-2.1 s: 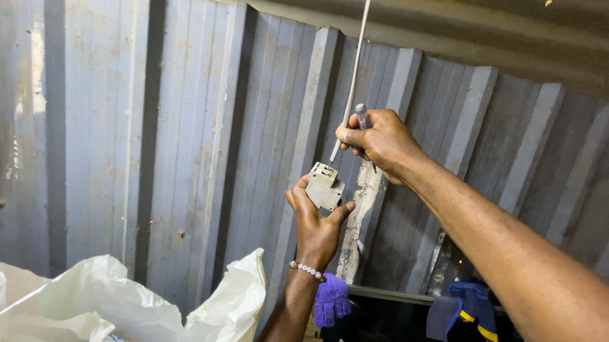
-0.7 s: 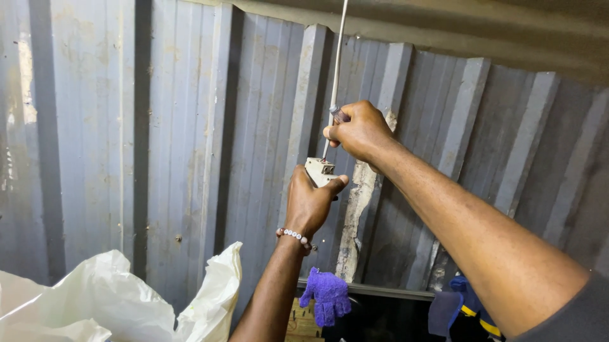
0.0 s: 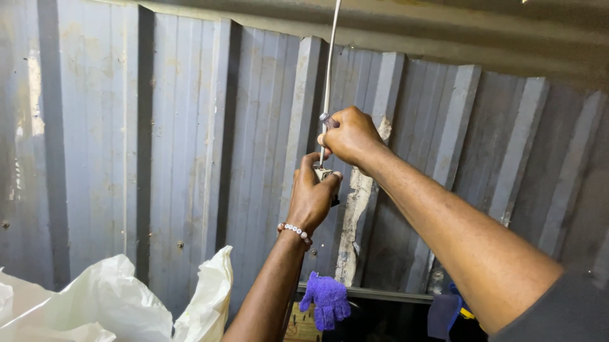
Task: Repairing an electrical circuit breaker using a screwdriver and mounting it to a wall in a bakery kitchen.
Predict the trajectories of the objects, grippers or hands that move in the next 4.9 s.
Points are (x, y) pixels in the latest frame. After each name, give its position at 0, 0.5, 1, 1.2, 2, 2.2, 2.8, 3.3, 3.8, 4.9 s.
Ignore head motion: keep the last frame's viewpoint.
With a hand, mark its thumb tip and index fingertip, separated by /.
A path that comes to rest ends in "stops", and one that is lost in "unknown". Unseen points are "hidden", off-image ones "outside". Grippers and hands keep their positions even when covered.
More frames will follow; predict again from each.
white circuit breaker: (326, 181) (327, 187) (317, 185) (316, 185) (307, 183) (305, 183) stops
clear-handled tester screwdriver: (329, 124) (330, 123) (348, 154) (358, 182) (346, 174) (345, 175) (340, 177) (339, 178) (335, 171) (333, 172)
white electrical cable: (328, 84) (330, 79) (322, 76) (322, 79) (315, 82) (314, 82) (313, 82) (313, 81) stops
left hand: (343, 174)/(328, 157) (329, 155)/(338, 151) (313, 153)/(324, 153) (311, 153)/(321, 151) (302, 152)/(310, 151) (299, 153)/(309, 151) (296, 154)/(307, 153) stops
right hand: (325, 144)/(324, 149) (332, 143)/(325, 147) (337, 134)/(342, 157) (351, 161)/(358, 173) (347, 173)/(351, 166) (346, 176)/(350, 167) (350, 185)/(349, 172) (340, 185)/(346, 173) (340, 181)/(342, 174) (338, 173)/(352, 178)

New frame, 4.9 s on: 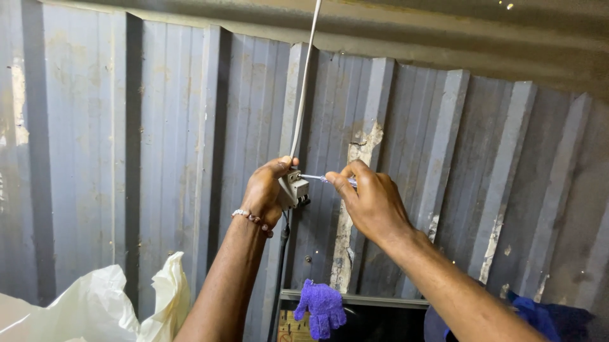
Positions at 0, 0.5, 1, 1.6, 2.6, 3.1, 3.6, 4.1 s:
right hand: (331, 180)/(346, 184) (331, 172)/(342, 189) (325, 187)/(336, 184) (329, 189)/(334, 187) (323, 196)/(324, 183) (319, 193)/(329, 188) (319, 196)/(328, 180) (315, 191)/(326, 186)

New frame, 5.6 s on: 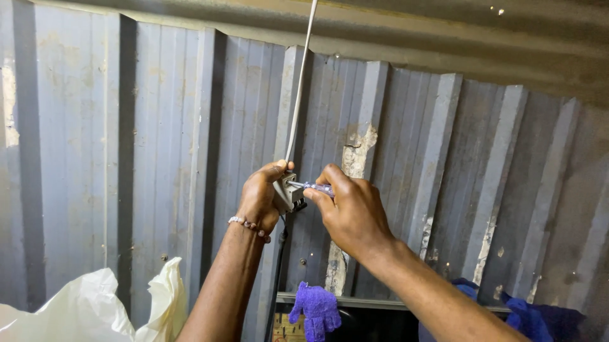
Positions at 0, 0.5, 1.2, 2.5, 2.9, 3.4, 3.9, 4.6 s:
right hand: (305, 194)/(317, 189) (315, 195)/(324, 189) (317, 198)/(319, 187) (320, 200)/(319, 189) (318, 199)/(317, 189) (317, 199)/(316, 188) (321, 187)/(325, 200) (318, 197)/(319, 186)

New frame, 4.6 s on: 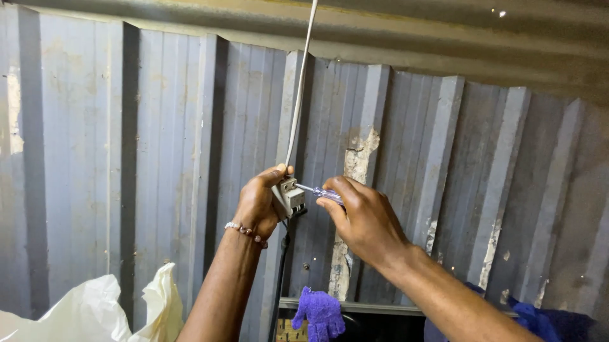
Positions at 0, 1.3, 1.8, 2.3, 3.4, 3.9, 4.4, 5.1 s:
left hand: (283, 171)/(291, 168) (284, 171)/(293, 170) (283, 170)/(295, 170) (291, 184)/(290, 174) (312, 205)/(297, 184) (312, 206)/(297, 186) (315, 206)/(296, 184) (318, 206)/(297, 184)
right hand: (320, 201)/(320, 189) (313, 206)/(315, 197) (310, 205)/(311, 196) (314, 202)/(315, 193) (319, 199)/(322, 192) (313, 200)/(321, 195) stops

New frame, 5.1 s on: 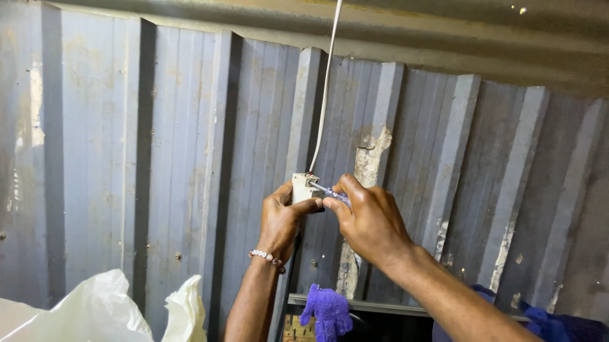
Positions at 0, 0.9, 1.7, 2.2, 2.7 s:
clear-handled tester screwdriver: (331, 193) (381, 275) outside outside hidden
left hand: (329, 204)/(308, 181) (324, 226)/(281, 206) outside/(334, 331) outside unknown
right hand: (326, 204)/(335, 196) (377, 282)/(379, 278) outside outside unknown

